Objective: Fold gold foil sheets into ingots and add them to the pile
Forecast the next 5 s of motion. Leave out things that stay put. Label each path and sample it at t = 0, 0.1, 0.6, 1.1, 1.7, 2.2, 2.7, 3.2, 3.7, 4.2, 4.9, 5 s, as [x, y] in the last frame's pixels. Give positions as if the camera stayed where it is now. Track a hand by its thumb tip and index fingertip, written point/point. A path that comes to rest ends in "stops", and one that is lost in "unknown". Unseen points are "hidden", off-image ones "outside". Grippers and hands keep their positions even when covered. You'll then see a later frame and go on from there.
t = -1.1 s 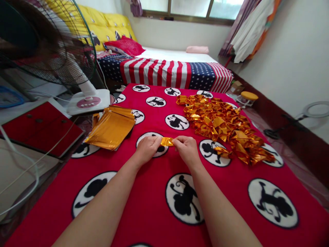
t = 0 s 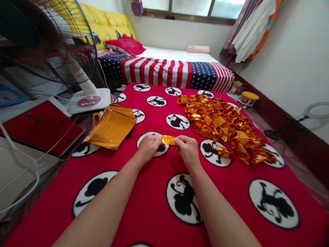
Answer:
left hand: [163, 136]/[159, 147] [163, 136]/[159, 147] [172, 148]/[167, 131] [170, 147]/[169, 137] [172, 147]/[170, 137] [163, 138]/[163, 140] [161, 135]/[160, 144] stops

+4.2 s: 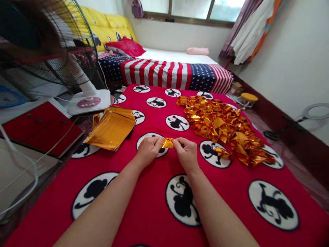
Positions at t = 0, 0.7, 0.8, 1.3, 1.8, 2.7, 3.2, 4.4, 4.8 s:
left hand: [163, 138]/[161, 148] [163, 137]/[161, 147] [163, 137]/[161, 147] [163, 137]/[161, 147] [162, 135]/[160, 146] [163, 137]/[165, 135] [162, 138]/[167, 135] [163, 138]/[165, 139] [164, 138]/[165, 141]
right hand: [174, 140]/[172, 147] [174, 140]/[172, 148] [174, 139]/[172, 147] [174, 141]/[172, 148] [174, 139]/[172, 146] [175, 138]/[173, 135] [175, 139]/[171, 137] [176, 141]/[172, 142] [175, 141]/[172, 144]

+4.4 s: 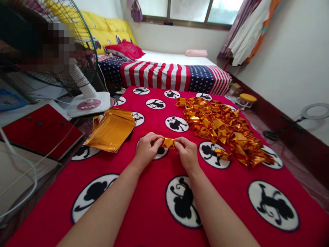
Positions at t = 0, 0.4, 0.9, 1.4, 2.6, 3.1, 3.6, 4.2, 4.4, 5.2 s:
left hand: [162, 139]/[165, 140] [163, 140]/[164, 142] [162, 139]/[161, 146] [161, 139]/[154, 149] [170, 147]/[167, 132] [168, 145]/[167, 134] [170, 147]/[169, 136] [170, 146]/[168, 135] [170, 146]/[168, 135] [171, 147]/[168, 139]
right hand: [175, 142]/[172, 144] [175, 143]/[172, 145] [174, 141]/[172, 145] [174, 142]/[176, 150] [172, 139]/[177, 149] [171, 140]/[171, 144] stops

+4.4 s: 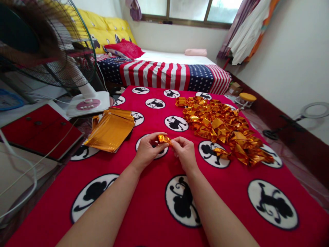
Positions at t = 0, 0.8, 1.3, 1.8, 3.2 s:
left hand: [170, 145]/[167, 135] [171, 147]/[167, 139] [170, 149]/[168, 140] [170, 148]/[167, 139] [161, 138]/[160, 143]

